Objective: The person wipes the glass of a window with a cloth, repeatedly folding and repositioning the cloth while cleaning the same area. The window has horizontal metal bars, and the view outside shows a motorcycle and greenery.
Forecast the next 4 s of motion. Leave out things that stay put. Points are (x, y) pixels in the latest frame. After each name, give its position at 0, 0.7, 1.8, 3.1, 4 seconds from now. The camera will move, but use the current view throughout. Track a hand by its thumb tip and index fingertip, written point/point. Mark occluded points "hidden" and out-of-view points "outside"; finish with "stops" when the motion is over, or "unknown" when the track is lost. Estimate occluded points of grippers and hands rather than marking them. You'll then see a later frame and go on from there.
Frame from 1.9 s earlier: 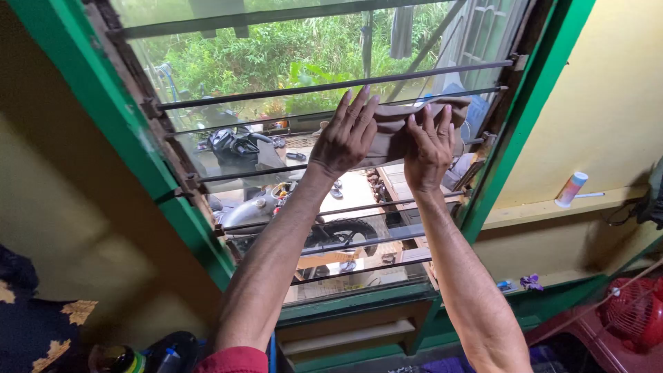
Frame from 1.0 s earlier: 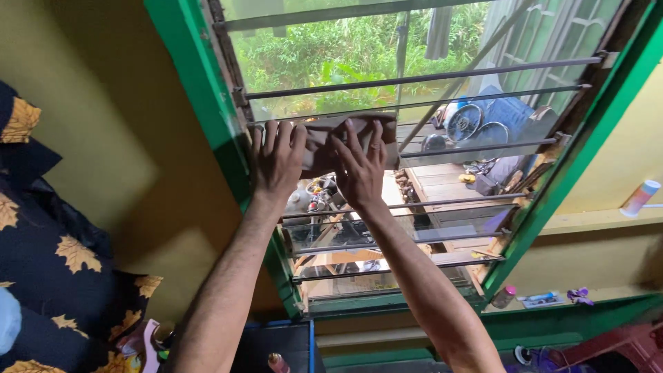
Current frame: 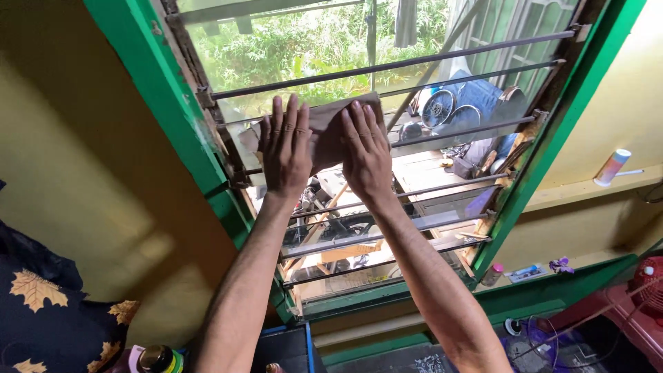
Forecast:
brown cleaning cloth: (324, 132) (324, 143) (421, 122) (465, 113) (356, 138)
left hand: (310, 129)/(305, 102) (308, 125)/(301, 100) (409, 112)/(415, 78) (462, 92)/(477, 68) (349, 105)/(347, 99)
right hand: (345, 138)/(342, 113) (340, 124)/(335, 121) (439, 103)/(434, 77) (476, 96)/(481, 63) (372, 114)/(365, 88)

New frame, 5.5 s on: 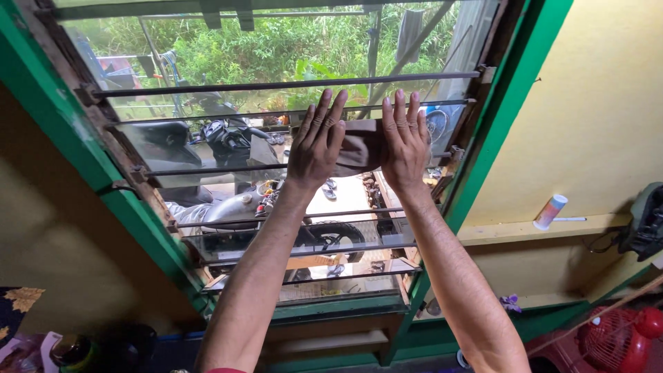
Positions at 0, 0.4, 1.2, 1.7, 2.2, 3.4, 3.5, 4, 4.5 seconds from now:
brown cleaning cloth: (360, 145) (284, 146) (182, 154) (236, 151) (325, 148) (393, 180) (390, 182) (397, 187) (352, 215)
left hand: (344, 120)/(345, 111) (261, 118)/(261, 114) (149, 129)/(151, 127) (208, 128)/(211, 126) (305, 125)/(302, 120) (369, 167)/(366, 146) (369, 170)/(366, 146) (395, 217)/(388, 198) (354, 195)/(347, 206)
right hand: (390, 127)/(385, 99) (313, 130)/(307, 101) (220, 136)/(197, 111) (266, 133)/(248, 111) (353, 125)/(339, 102) (410, 151)/(405, 135) (408, 149)/(402, 129) (409, 157)/(390, 164) (341, 237)/(348, 194)

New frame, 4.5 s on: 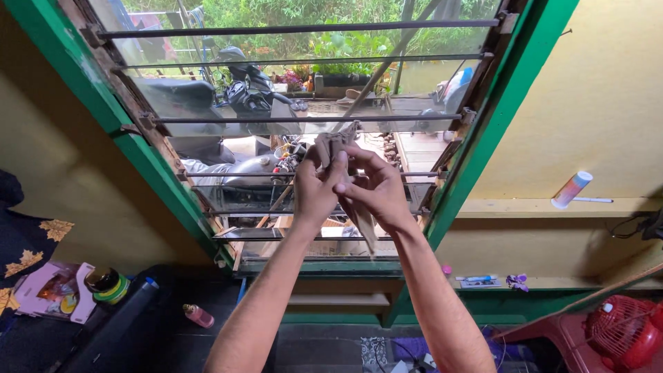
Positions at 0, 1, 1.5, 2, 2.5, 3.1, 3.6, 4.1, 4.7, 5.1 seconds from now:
brown cleaning cloth: (345, 171) (332, 192) (321, 195) (325, 197) (323, 201) (338, 191) (349, 193) (360, 189) (356, 203) (352, 180)
left hand: (348, 150)/(342, 162) (323, 160)/(329, 176) (283, 171)/(291, 174) (315, 170)/(322, 181) (317, 167)/(324, 187) (319, 184)/(306, 174) (315, 191)/(317, 196) (339, 193)/(333, 188) (346, 195)/(345, 209) (325, 189)/(320, 202)
right hand: (331, 191)/(342, 149) (345, 156)/(341, 158) (359, 161)/(359, 163) (326, 160)/(321, 162) (326, 163)/(321, 161) (338, 151)/(341, 147) (354, 143)/(357, 134) (358, 151)/(358, 137) (357, 156)/(357, 143) (374, 155)/(376, 137)

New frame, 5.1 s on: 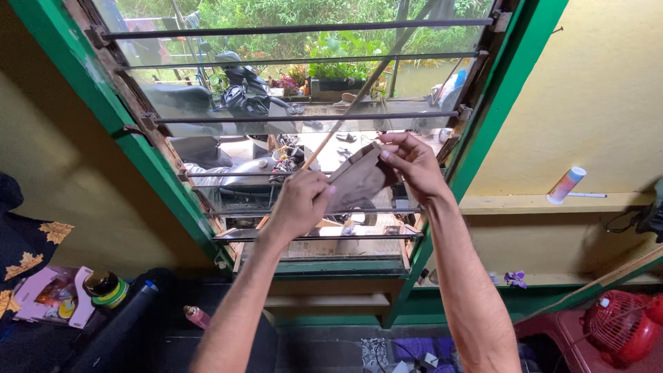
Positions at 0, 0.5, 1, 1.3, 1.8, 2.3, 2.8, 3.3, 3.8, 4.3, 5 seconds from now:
brown cleaning cloth: (357, 180) (333, 185) (319, 188) (313, 191) (316, 197) (347, 208) (325, 212) (329, 134) (335, 74) (312, 94) (212, 76)
left hand: (331, 190)/(326, 203) (315, 177)/(303, 191) (302, 203)/(292, 204) (290, 194)/(281, 200) (284, 206)/(281, 209) (321, 219)/(315, 230) (298, 201)/(298, 202) (297, 134)/(293, 124) (297, 70)/(293, 86) (270, 91)/(281, 87) (179, 80)/(184, 76)
right hand: (379, 155)/(382, 138) (357, 168)/(357, 163) (332, 167)/(330, 159) (328, 167)/(325, 156) (333, 169)/(325, 161) (362, 187)/(352, 181) (360, 200)/(352, 190) (366, 149)/(368, 136) (377, 81)/(367, 82) (348, 99)/(342, 100) (235, 89)/(220, 62)

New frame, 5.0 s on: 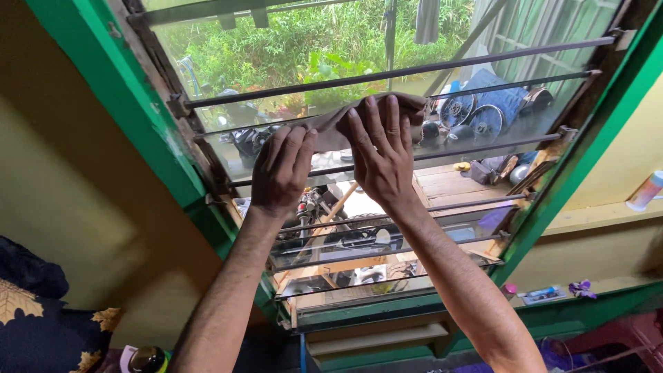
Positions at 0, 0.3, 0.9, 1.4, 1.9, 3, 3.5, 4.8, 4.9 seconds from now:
brown cleaning cloth: (340, 127) (340, 126) (453, 108) (514, 99) (411, 122) (353, 127) (449, 113) (416, 118) (392, 123)
left hand: (314, 138)/(312, 132) (316, 154)/(326, 132) (431, 132)/(447, 107) (500, 119)/(510, 100) (395, 144)/(404, 124) (332, 151)/(341, 128) (430, 130)/(441, 112) (407, 133)/(408, 115) (382, 138)/(384, 121)
right hand: (354, 137)/(346, 112) (357, 137)/(346, 112) (463, 121)/(464, 93) (511, 115)/(521, 87) (415, 138)/(414, 112) (365, 141)/(353, 117) (458, 128)/(455, 101) (415, 138)/(421, 108) (393, 142)/(398, 113)

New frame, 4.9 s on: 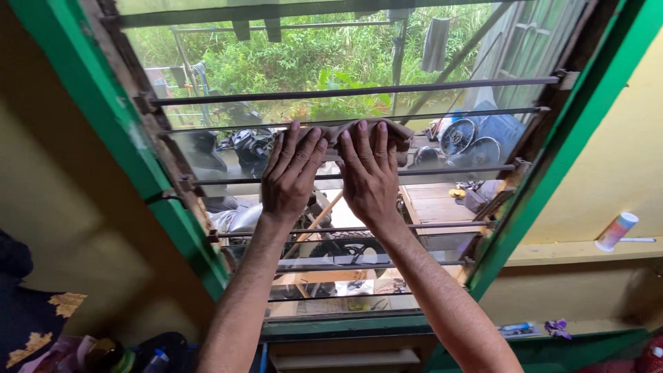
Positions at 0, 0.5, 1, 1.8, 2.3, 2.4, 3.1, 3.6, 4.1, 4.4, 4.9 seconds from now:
brown cleaning cloth: (335, 141) (253, 146) (284, 144) (377, 140) (382, 143) (382, 148) (460, 127) (476, 130) (382, 142) (311, 145) (249, 143)
left hand: (323, 155)/(325, 139) (238, 166)/(237, 148) (274, 164)/(272, 148) (364, 153)/(368, 139) (369, 157)/(372, 142) (368, 161)/(371, 145) (447, 141)/(453, 123) (461, 143)/(472, 126) (363, 156)/(373, 141) (292, 160)/(300, 146) (236, 161)/(233, 143)
right hand: (338, 160)/(341, 133) (258, 165)/(252, 140) (294, 161)/(285, 139) (387, 156)/(383, 132) (392, 161)/(392, 134) (391, 162)/(393, 137) (467, 144)/(470, 116) (477, 147)/(485, 120) (388, 158)/(387, 132) (320, 161)/(314, 135) (257, 158)/(243, 133)

